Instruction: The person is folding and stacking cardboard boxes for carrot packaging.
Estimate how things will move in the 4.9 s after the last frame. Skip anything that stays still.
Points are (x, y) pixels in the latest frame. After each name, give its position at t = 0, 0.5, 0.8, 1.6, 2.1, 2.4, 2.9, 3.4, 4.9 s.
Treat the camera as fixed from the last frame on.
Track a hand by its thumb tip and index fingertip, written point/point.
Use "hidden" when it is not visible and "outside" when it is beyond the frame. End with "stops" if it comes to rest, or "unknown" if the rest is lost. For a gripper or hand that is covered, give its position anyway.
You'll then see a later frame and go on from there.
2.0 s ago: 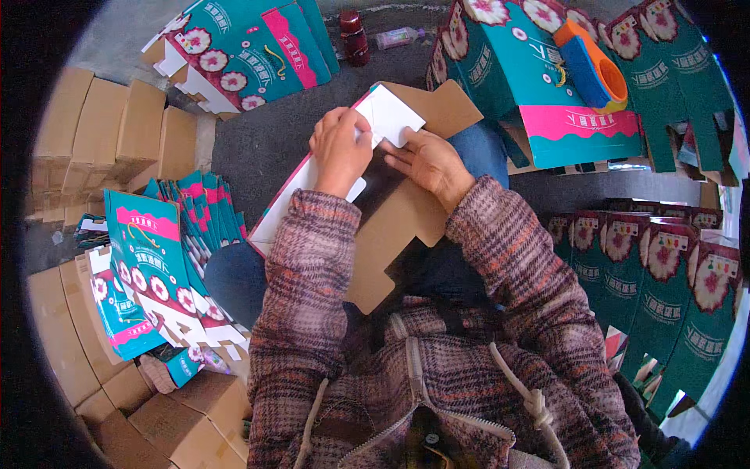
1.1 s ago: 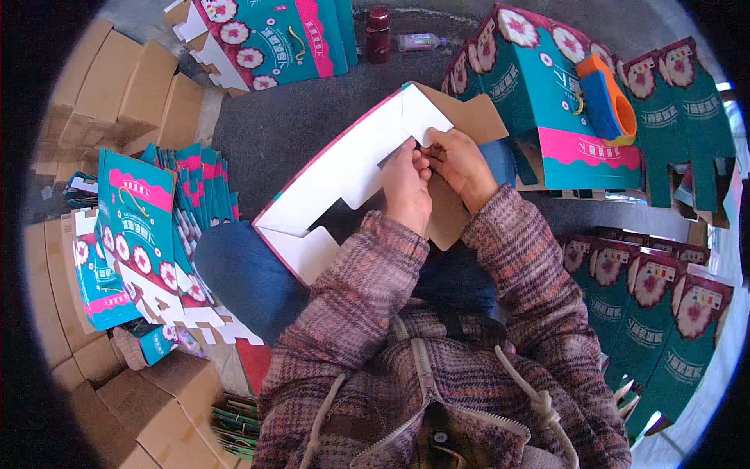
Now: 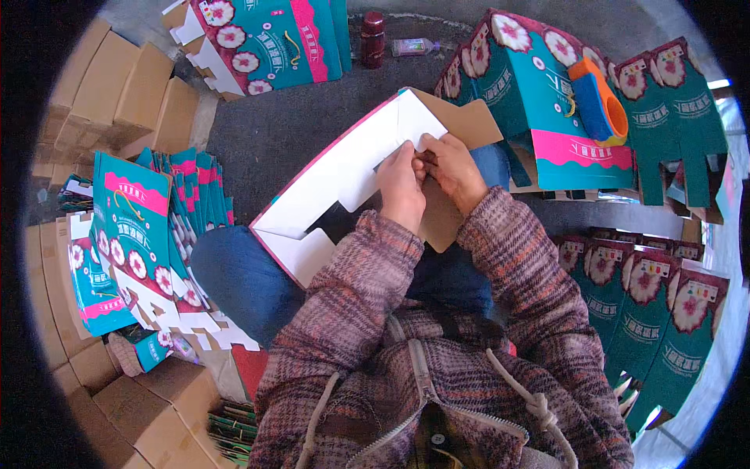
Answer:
left hand: (408, 138)/(411, 142) (410, 135)/(413, 133) (420, 150)/(421, 153) (403, 142)/(397, 137) (394, 140)/(364, 102) (395, 137)/(370, 103) (397, 134)/(371, 104) (392, 131)/(374, 103) (392, 130)/(376, 105)
right hand: (424, 131)/(421, 140) (423, 130)/(419, 138) (424, 130)/(420, 142) (422, 131)/(416, 138) (418, 138)/(412, 139) (400, 143)/(393, 142) (405, 138)/(398, 141) (401, 132)/(396, 136) (413, 134)/(407, 133)

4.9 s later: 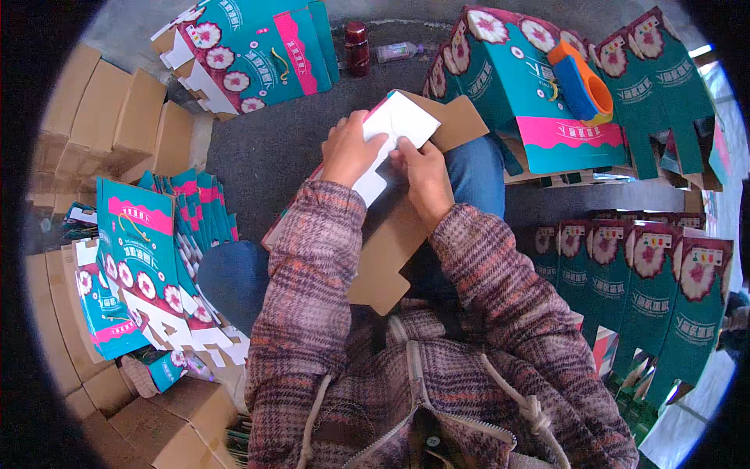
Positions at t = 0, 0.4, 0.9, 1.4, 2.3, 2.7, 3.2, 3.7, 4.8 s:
teal and pink cardboard box: (377, 202) (379, 201) (375, 202) (376, 205) (354, 209) (340, 200) (295, 202) (287, 192) (281, 198)
left hand: (383, 133)/(365, 110) (382, 133)/(363, 112) (372, 130)/(357, 110) (376, 135)/(360, 114) (300, 299)/(238, 255) (308, 257)/(251, 240) (219, 259)/(242, 269) (220, 239)/(218, 232) (225, 242)/(220, 234)
right hand: (404, 134)/(398, 134) (406, 130)/(397, 135) (388, 129)/(387, 134) (388, 130)/(387, 133) (479, 119)/(493, 96) (432, 92)/(434, 82) (402, 87)/(399, 83) (371, 95)/(375, 80) (264, 175)/(260, 171)

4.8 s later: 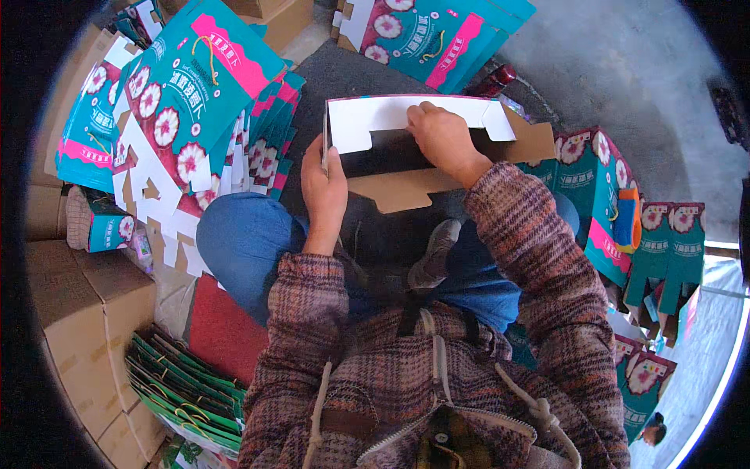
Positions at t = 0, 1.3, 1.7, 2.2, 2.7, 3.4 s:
teal and pink cardboard box: (416, 152) (435, 151) (417, 152) stops
left hand: (331, 147)/(323, 135) (345, 143)/(331, 114) (309, 137)/(298, 121) (293, 137)/(288, 125) (301, 143)/(290, 125) (312, 143)/(298, 122)
right hand: (418, 124)/(418, 118) (539, 139)/(542, 129) (489, 146)/(489, 121) (478, 150)/(476, 127) (486, 138)/(485, 119) (484, 131)/(482, 108)

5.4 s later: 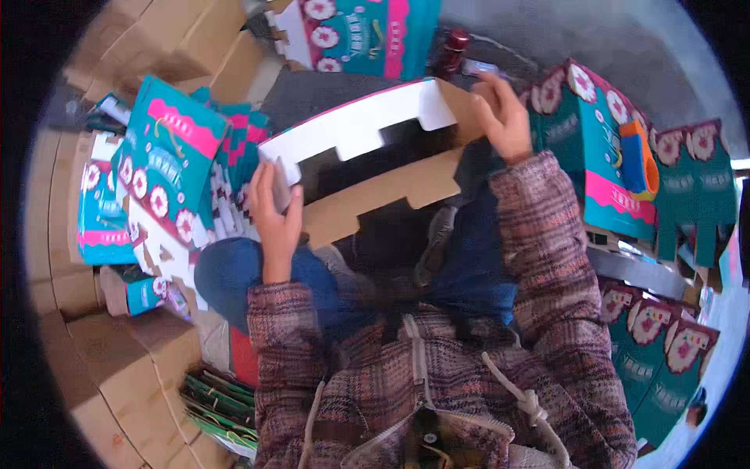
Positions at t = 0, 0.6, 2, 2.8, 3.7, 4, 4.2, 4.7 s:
teal and pink cardboard box: (373, 162) (359, 169) (355, 141) (360, 145) (360, 149) (357, 144) (358, 143) (360, 149)
left hand: (296, 185)/(273, 160) (318, 196)/(297, 163) (314, 179)/(288, 160) (346, 193)/(339, 163) (347, 198)/(342, 168) (342, 186)/(317, 158) (342, 166)/(321, 158) (326, 143)/(308, 147)
right hand: (478, 97)/(484, 74) (423, 144)/(418, 109) (416, 152)/(419, 93) (413, 172)/(394, 134) (412, 177)/(398, 144) (401, 166)/(399, 123) (398, 158)/(403, 124) (397, 120)/(404, 113)

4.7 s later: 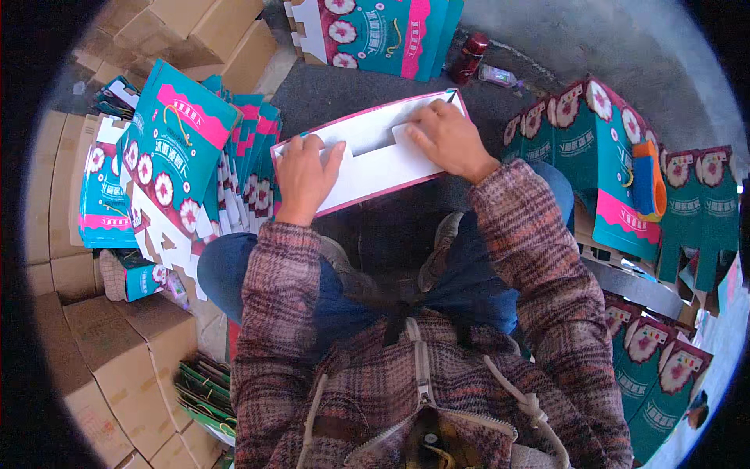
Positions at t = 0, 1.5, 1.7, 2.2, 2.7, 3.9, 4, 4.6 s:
teal and pink cardboard box: (373, 152) (372, 166) (380, 155) (386, 152) (383, 150) (376, 137) stops
left hand: (338, 144)/(319, 147) (245, 207)/(243, 183) (288, 197)/(282, 161) (297, 176)/(298, 127) (286, 130)/(288, 127) (296, 105)/(293, 98) (295, 102)/(292, 97) (298, 94)/(296, 93)
right hand: (413, 125)/(420, 118) (485, 143)/(484, 119) (476, 138)/(480, 112) (461, 132)/(452, 87) (458, 89)/(470, 72) (441, 58)/(439, 59) (442, 53)/(439, 58) (445, 51)/(451, 45)

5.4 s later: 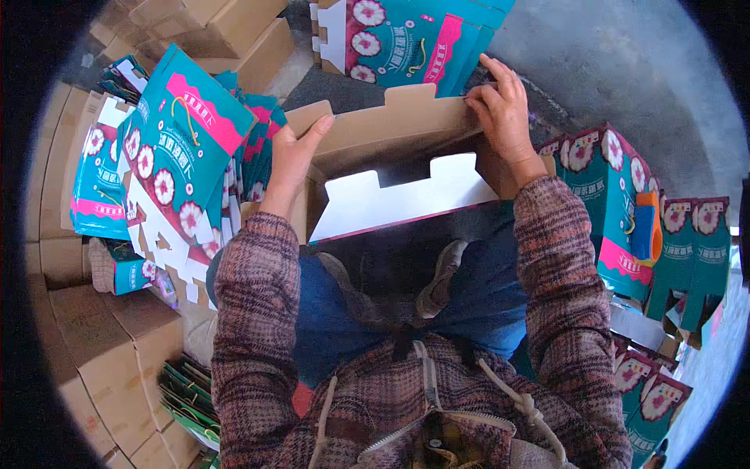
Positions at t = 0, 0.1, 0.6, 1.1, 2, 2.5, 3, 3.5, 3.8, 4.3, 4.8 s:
teal and pink cardboard box: (401, 166) (401, 166) (403, 166) (408, 170) (422, 205) (463, 236) (453, 247) (439, 229) (457, 233) (372, 154) (378, 46)
left hand: (329, 116)/(326, 114) (326, 116)/(325, 114) (324, 123)/(316, 111) (324, 133)/(318, 121) (322, 176)/(313, 162) (422, 305)/(419, 259) (449, 297)/(454, 284) (383, 270)/(393, 270) (382, 250)/(386, 242) (423, 169)/(419, 141) (487, 184)/(453, 112)
right hand: (472, 97)/(478, 92) (472, 96)/(478, 92) (475, 99)/(474, 92) (506, 125)/(517, 112) (485, 228)/(481, 217) (504, 224)/(502, 209) (525, 235)/(516, 210) (492, 236)/(514, 203) (553, 221)/(564, 195) (476, 260)/(495, 210) (481, 52)/(488, 45)

